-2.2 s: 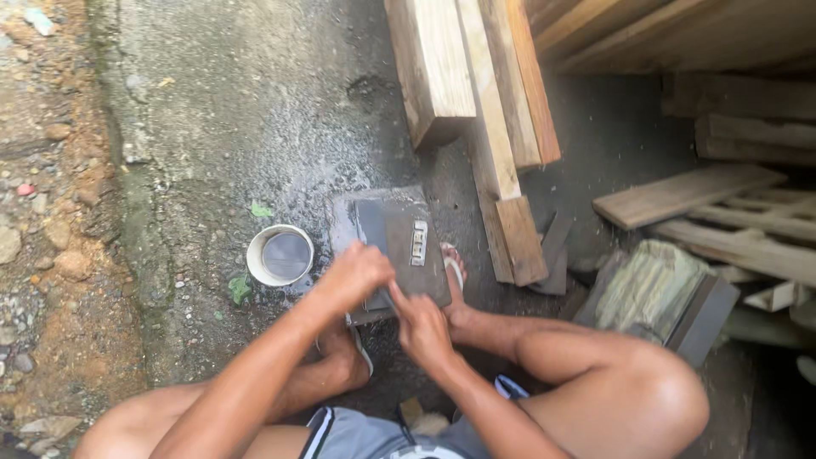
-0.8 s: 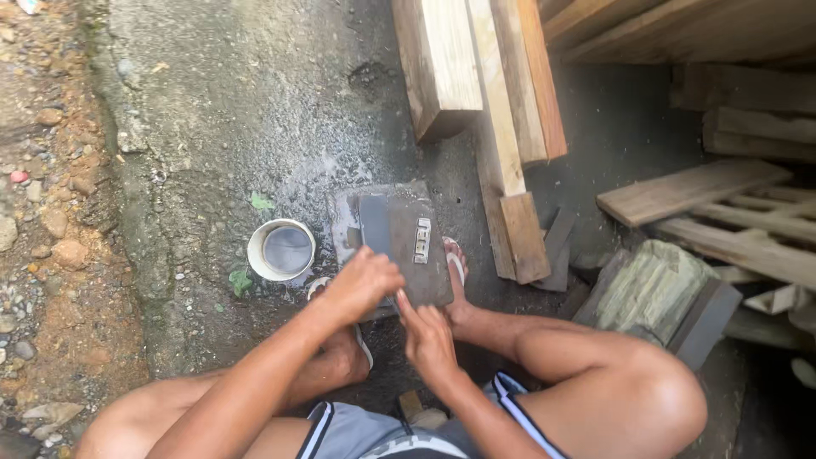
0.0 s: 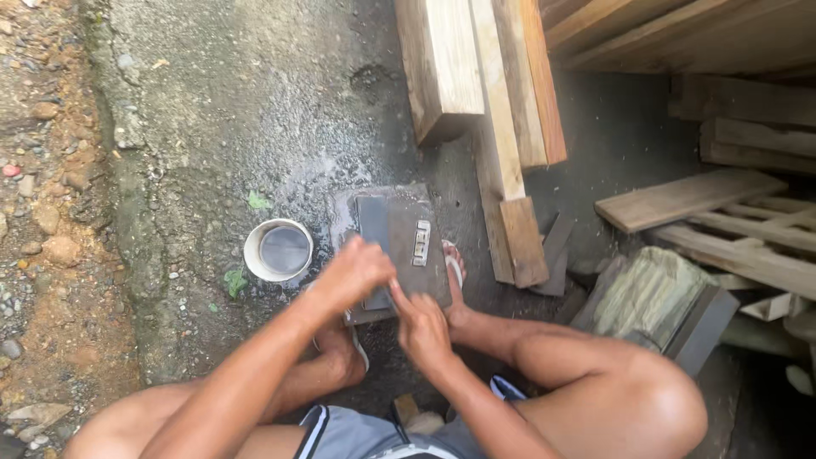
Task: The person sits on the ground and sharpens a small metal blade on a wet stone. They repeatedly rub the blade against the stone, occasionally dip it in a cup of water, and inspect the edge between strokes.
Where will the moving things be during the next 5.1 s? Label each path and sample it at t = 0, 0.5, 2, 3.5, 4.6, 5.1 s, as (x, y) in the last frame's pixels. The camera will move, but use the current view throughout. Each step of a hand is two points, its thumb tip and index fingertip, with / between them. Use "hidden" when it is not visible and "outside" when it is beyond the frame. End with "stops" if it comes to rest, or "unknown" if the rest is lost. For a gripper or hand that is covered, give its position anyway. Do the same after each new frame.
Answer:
small slotted metal blade: (388, 291) (370, 230) (367, 231) (423, 394) (359, 302) (361, 293)
left hand: (379, 267)/(383, 268) (366, 252)/(366, 254) (363, 246)/(364, 244) (403, 385)/(409, 371) (345, 297)/(338, 290) (349, 292)/(327, 292)
right hand: (404, 297)/(391, 264) (391, 294)/(380, 259) (393, 287)/(379, 248) (438, 414)/(420, 404) (378, 305)/(389, 297) (377, 296)/(388, 289)

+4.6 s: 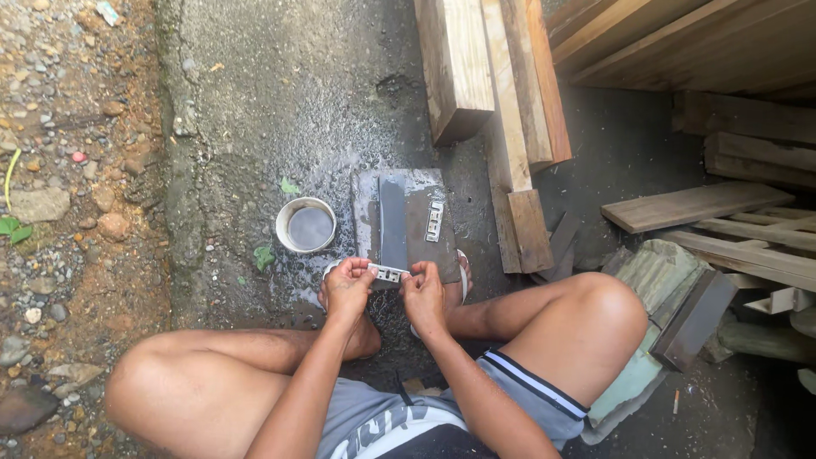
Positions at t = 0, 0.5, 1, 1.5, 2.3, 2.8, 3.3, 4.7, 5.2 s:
small slotted metal blade: (388, 274) (390, 265) (396, 273) (403, 280) (380, 245) (396, 296) (413, 348) (520, 281) (470, 337)
left hand: (375, 270)/(369, 264) (381, 261)/(361, 259) (393, 262)/(363, 249) (400, 264)/(363, 242) (363, 239)/(359, 240) (377, 299)/(372, 293) (390, 348)/(392, 336) (337, 214)/(336, 212) (327, 207)/(325, 203)
right hand: (405, 275)/(415, 271) (404, 272)/(414, 268) (410, 279)/(422, 273) (414, 288)/(426, 284) (403, 262)/(413, 273) (408, 312)/(400, 299) (427, 362)/(416, 349) (503, 284)/(508, 281) (482, 326)/(485, 323)

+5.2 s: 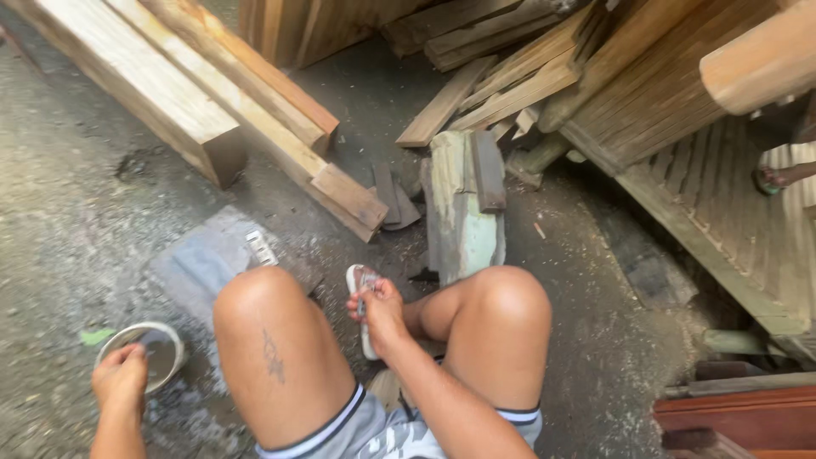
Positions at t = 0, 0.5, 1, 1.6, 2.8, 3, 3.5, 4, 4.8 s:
small slotted metal blade: (363, 298) (384, 234) (410, 233) (540, 211) hidden hidden hidden hidden (479, 273)
dirty grey can: hidden hidden hidden (483, 380) hidden hidden (523, 333) (490, 259) (489, 245)
left hand: (146, 336)/(144, 334) (146, 371)/(142, 376) (140, 361)/(135, 364) (134, 363)/(127, 363) (270, 339)/(268, 348) (287, 348)/(287, 357) (315, 332)/(317, 341) (319, 308)/(323, 317) (264, 278)/(274, 287)
right hand: (362, 282)/(364, 278) (388, 230)/(390, 228) (417, 221)/(416, 222) (550, 200)/(546, 196) (520, 365)/(527, 373) (521, 369)/(528, 378) (541, 342)/(547, 358) (520, 260)/(520, 270) (482, 259)/(473, 264)

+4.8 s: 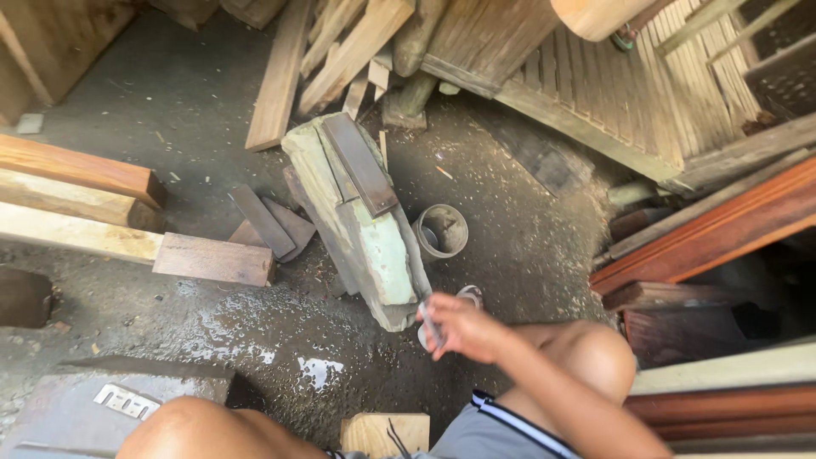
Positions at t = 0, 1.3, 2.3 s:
small slotted metal blade: (430, 325) (462, 259) (425, 280)
left hand: (206, 400)/(223, 401) (432, 306)/(415, 255) (411, 271)/(418, 262)
right hand: (427, 308)/(420, 316) (462, 247)/(449, 246) (425, 285)/(422, 276)

